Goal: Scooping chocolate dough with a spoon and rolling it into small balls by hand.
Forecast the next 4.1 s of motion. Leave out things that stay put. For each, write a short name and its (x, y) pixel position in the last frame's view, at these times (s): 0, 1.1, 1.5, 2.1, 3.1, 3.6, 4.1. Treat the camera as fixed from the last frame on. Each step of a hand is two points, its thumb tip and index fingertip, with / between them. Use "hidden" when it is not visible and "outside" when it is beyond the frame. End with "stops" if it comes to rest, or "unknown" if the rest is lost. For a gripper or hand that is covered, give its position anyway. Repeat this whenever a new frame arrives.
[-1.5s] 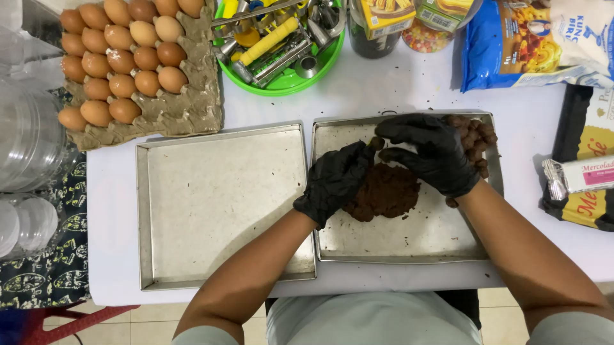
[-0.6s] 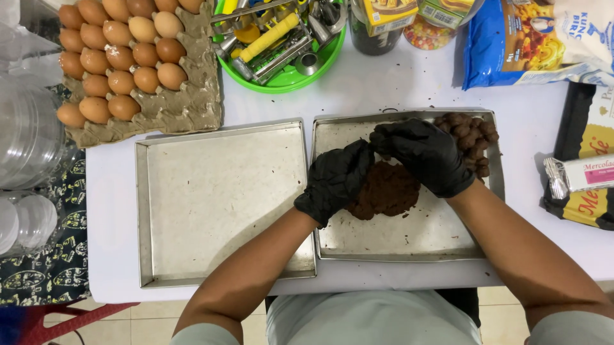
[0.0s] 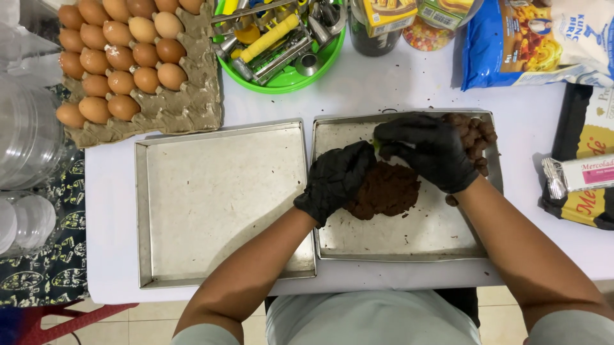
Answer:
small green measuring spoon: (375, 146) (364, 129) (368, 130) hidden (373, 137) (370, 140) hidden
small chocolate dough ball: hidden hidden hidden (374, 134) (388, 130) (378, 133) hidden
left hand: (356, 152)/(365, 153) (370, 148)/(360, 127) (359, 143)/(367, 144) (359, 147)/(368, 143) (359, 152)/(362, 135) stops
right hand: (382, 146)/(381, 115) (389, 140)/(378, 118) (390, 125)/(391, 94) (391, 134)/(374, 122) (390, 137)/(389, 118) (388, 139)/(379, 128) (384, 147)/(377, 118)

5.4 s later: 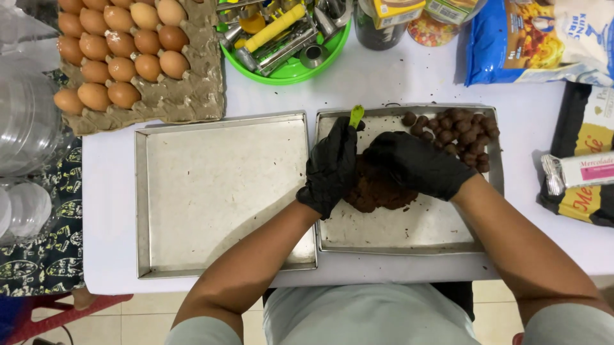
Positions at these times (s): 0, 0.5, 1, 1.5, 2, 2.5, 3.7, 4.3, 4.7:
small green measuring spoon: (356, 118) (358, 114) (368, 119) (369, 120) (370, 124) (371, 119) hidden hidden hidden
small chocolate dough ball: hidden hidden hidden hidden hidden (397, 114) (381, 124) (381, 124) (378, 120)
left hand: (363, 133)/(350, 115) (354, 133)/(353, 118) (359, 132)/(364, 126) (359, 136)/(359, 125) (372, 139)/(362, 112) (362, 131)/(362, 119) (367, 136)/(373, 128) (370, 131)/(380, 132) (369, 130)/(379, 131)
right hand: (386, 154)/(373, 139) (391, 168)/(378, 151) (386, 156)/(375, 127) (395, 129)/(382, 122) (382, 138)/(382, 106) (399, 112)/(391, 95) (384, 139)/(383, 110) (400, 124)/(394, 112) (422, 105)/(415, 78)

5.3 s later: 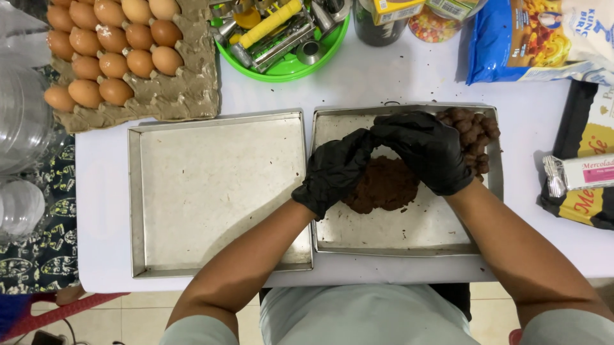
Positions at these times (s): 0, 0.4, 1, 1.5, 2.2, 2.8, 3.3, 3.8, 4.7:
small green measuring spoon: hidden hidden hidden (375, 135) (371, 134) (371, 135) (369, 138) (372, 132) (352, 113)
left hand: (359, 144)/(367, 131) (361, 144)/(373, 140) (363, 149)/(373, 135) (361, 150)/(368, 134) (360, 147)/(363, 130) (359, 146)/(363, 130) (360, 145)/(360, 126) (362, 144)/(357, 124) (359, 140)/(348, 117)
right hand: (381, 143)/(377, 125) (387, 144)/(378, 133) (381, 136)/(379, 126) (383, 133)/(383, 117) (385, 136)/(379, 119) (383, 139)/(379, 114) (393, 139)/(382, 126) (437, 122)/(437, 100) (372, 180)/(359, 149)

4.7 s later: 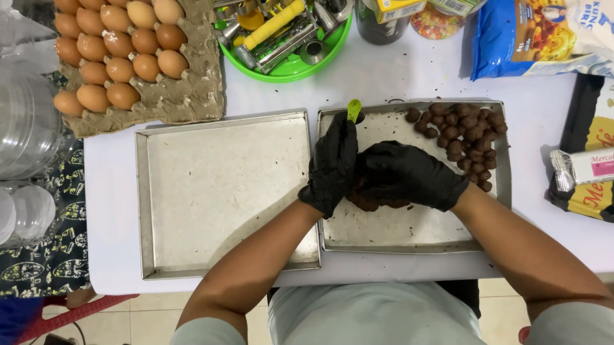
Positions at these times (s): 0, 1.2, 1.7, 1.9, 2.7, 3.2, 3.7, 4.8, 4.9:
small green measuring spoon: (353, 112) hidden hidden hidden (374, 138) (377, 134) hidden hidden (378, 139)
left hand: (362, 139)/(349, 117) (355, 143)/(356, 125) (358, 143)/(361, 126) (359, 143)/(363, 127) (362, 145)/(371, 134) (363, 144)/(375, 138) (363, 147)/(379, 142) (366, 148)/(369, 134) (366, 147)/(370, 133)
right hand: (375, 178)/(361, 148) (393, 132)/(384, 120) (396, 133)/(387, 121) (393, 134)/(385, 128) (389, 136)/(379, 127) (389, 138)/(383, 126) (399, 133)/(392, 121) (388, 134)/(388, 116) (390, 129)/(389, 118)

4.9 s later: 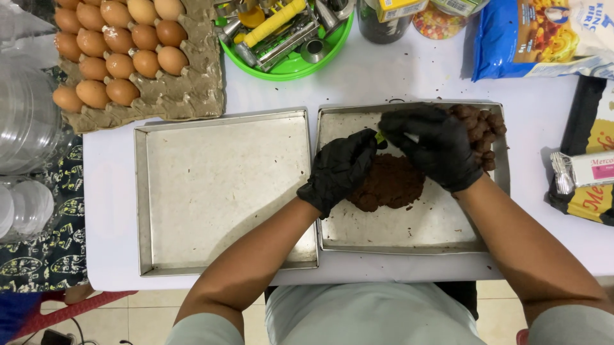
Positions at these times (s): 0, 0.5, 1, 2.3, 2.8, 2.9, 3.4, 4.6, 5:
right hand: (393, 128)/(392, 116) (388, 126)/(390, 101) (393, 128)/(384, 118) (396, 139)/(384, 129) (390, 140)/(381, 130) (382, 143)/(381, 126) (397, 128)/(388, 130) (396, 122)/(399, 104) (394, 116)/(396, 96)

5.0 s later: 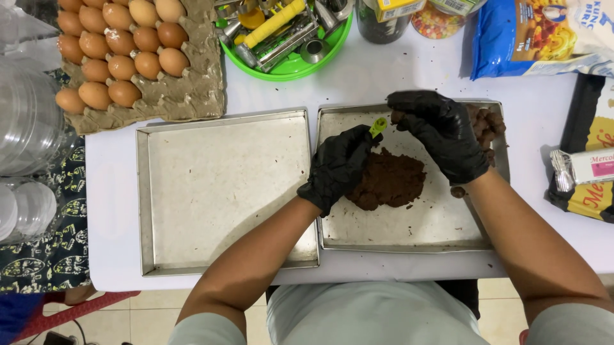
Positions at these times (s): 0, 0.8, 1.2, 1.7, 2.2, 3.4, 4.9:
small chocolate dough ball: (396, 117) (384, 128) (387, 134) (386, 131) (383, 131) hidden hidden
left hand: (365, 139)/(367, 131) (367, 139)/(368, 136) (369, 139)/(368, 139) (371, 139)/(369, 142) (372, 140)/(369, 147) (371, 138)/(369, 135) (372, 139)/(363, 127)
right hand: (390, 116)/(392, 96) (384, 147)/(383, 112) (381, 146)/(380, 121) (397, 129)/(389, 110) (383, 148)/(383, 125) (394, 127)/(378, 122) (401, 122)/(391, 111)

